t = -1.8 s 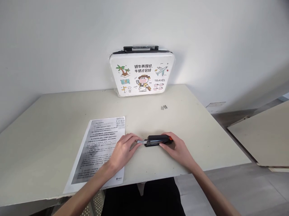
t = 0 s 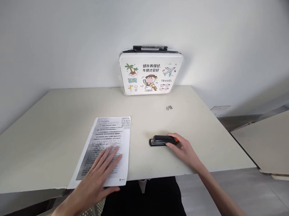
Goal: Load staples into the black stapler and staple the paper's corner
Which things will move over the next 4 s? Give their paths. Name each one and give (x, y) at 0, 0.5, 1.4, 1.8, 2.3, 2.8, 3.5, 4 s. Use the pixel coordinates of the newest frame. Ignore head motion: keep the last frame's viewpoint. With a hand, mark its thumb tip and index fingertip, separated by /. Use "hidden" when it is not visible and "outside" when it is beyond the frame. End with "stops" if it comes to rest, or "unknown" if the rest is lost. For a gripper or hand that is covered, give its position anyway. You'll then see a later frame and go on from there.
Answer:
black stapler: (163, 140) (164, 141) (159, 140) stops
printed paper sheets: (106, 149) (125, 163) (133, 168) (136, 169) stops
left hand: (116, 181)/(121, 157) (123, 202)/(145, 183) (151, 163)/(159, 149) (155, 164)/(163, 150) stops
right hand: (168, 143)/(166, 138) (167, 143)/(166, 138) (154, 128)/(151, 130) (153, 128)/(150, 130) (152, 130)/(151, 129) (155, 127)/(151, 131) (153, 129)/(150, 131) (153, 129)/(150, 132)

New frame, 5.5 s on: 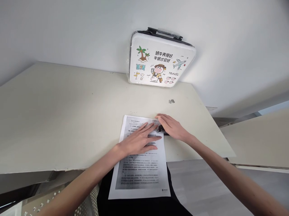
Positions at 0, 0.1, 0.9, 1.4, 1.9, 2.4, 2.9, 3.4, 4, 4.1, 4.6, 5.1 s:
black stapler: (162, 129) (162, 129) (161, 130) (161, 130) (160, 130) (167, 129) (167, 130) (175, 131) stops
printed paper sheets: (141, 154) (141, 154) (141, 155) (141, 155) (141, 154) (140, 154) (138, 155) (133, 151) (134, 146) (134, 144) (133, 133) (133, 124)
left hand: (158, 149)/(162, 139) (158, 149)/(162, 139) (158, 149)/(162, 139) (157, 150)/(162, 139) (158, 149)/(162, 139) (157, 148)/(163, 138) (153, 146)/(159, 136) (142, 141)/(149, 130) (119, 145)/(124, 127) (119, 142)/(125, 124) (121, 128)/(124, 114) (121, 137)/(127, 121)
right hand: (161, 118)/(155, 120) (161, 117)/(155, 119) (159, 120)/(154, 121) (158, 121)/(153, 122) (158, 121)/(154, 121) (155, 122)/(151, 117) (165, 132)/(162, 127) (178, 134)/(177, 129) stops

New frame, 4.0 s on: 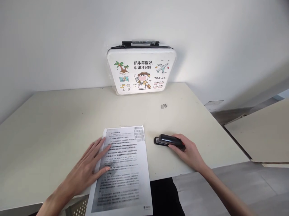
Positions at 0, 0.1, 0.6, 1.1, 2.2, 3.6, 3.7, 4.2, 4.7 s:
black stapler: (168, 141) (168, 141) (169, 141) (168, 142) (175, 138) (133, 124) (133, 124) (127, 128) (132, 123)
printed paper sheets: (122, 168) (122, 165) (123, 150) (119, 142) (178, 135) (180, 137) stops
left hand: (109, 167)/(111, 147) (109, 163)/(112, 144) (112, 147)/(113, 131) (110, 159)/(113, 140) (182, 158)/(178, 135) (108, 116)/(111, 117) (107, 115)/(112, 117) (108, 117)/(120, 119) (111, 120)/(113, 118)
right hand: (171, 145)/(171, 140) (171, 145)/(171, 140) (170, 145)/(170, 140) (169, 145)/(170, 140) (177, 142)/(178, 137) (137, 122)/(136, 121) (135, 127)/(136, 122) (136, 129)/(127, 133) (143, 126)/(134, 125)

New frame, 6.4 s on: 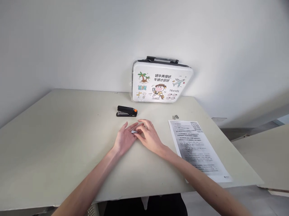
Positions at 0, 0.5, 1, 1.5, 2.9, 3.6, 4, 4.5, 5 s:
printed paper sheets: (196, 148) (196, 148) (196, 148) (183, 156) (127, 156) (125, 153) stops
silver staple strip: (134, 132) (182, 114) (181, 115) (181, 115) (181, 115) (181, 115) hidden hidden hidden
left hand: (129, 122)/(138, 122) (130, 121)/(137, 122) (129, 122)/(136, 122) (140, 124)/(143, 127) (113, 127)/(113, 122) (115, 128)/(113, 122) stops
right hand: (135, 133)/(135, 133) (182, 114)/(182, 116) (203, 137)/(199, 130) (193, 163)/(191, 144) (151, 155)/(147, 140) (176, 121)/(181, 115) (175, 119)/(179, 114) (166, 123)/(165, 115) (129, 117)/(129, 109)

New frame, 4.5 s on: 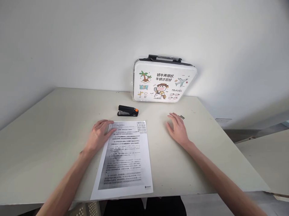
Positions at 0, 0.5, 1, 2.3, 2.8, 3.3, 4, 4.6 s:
black stapler: (128, 111) (127, 113) (152, 123) (180, 149) stops
bunch of staple strips: (180, 116) (180, 116) (180, 116) (180, 116) (180, 116) (180, 116) (175, 116) (145, 114)
left hand: (115, 129)/(115, 123) (115, 130)/(113, 124) (115, 129)/(114, 124) (173, 154)/(173, 147) (160, 150)/(160, 147) (149, 151)/(152, 137) (123, 147)/(125, 133) (124, 150)/(126, 137)
right hand: (168, 123)/(167, 116) (129, 117)/(130, 108) (156, 125)/(157, 121) (196, 147)/(188, 142) (188, 154)/(185, 147) (196, 140)/(192, 136) (173, 116)/(172, 112) (143, 117)/(140, 112)

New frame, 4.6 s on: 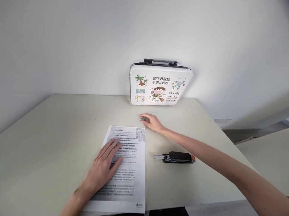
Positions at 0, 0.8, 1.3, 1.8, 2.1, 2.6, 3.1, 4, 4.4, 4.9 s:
printed paper sheets: (120, 165) (120, 165) (120, 165) (120, 165) (120, 165) (120, 165) (120, 165) (120, 165) (120, 165) (123, 159)
bunch of staple strips: (144, 119) (124, 117) stops
silver staple strip: hidden hidden (126, 121) (126, 121) (126, 121) (155, 142) (166, 154) hidden hidden hidden
left hand: (122, 158)/(124, 145) (121, 157)/(123, 144) (120, 144)/(121, 138) (124, 122)/(124, 120) (124, 121)/(122, 123) (153, 143)/(153, 141) (163, 156)/(165, 154) (168, 160)/(166, 159) (177, 157)/(171, 153) (132, 202)/(137, 164)
right hand: (142, 121)/(139, 117) (188, 156)/(182, 147) (190, 163)/(187, 153) (190, 162)/(187, 152) (190, 162)/(187, 152) (191, 162)/(187, 152) (192, 161)/(188, 152) (194, 161)/(189, 153) stops

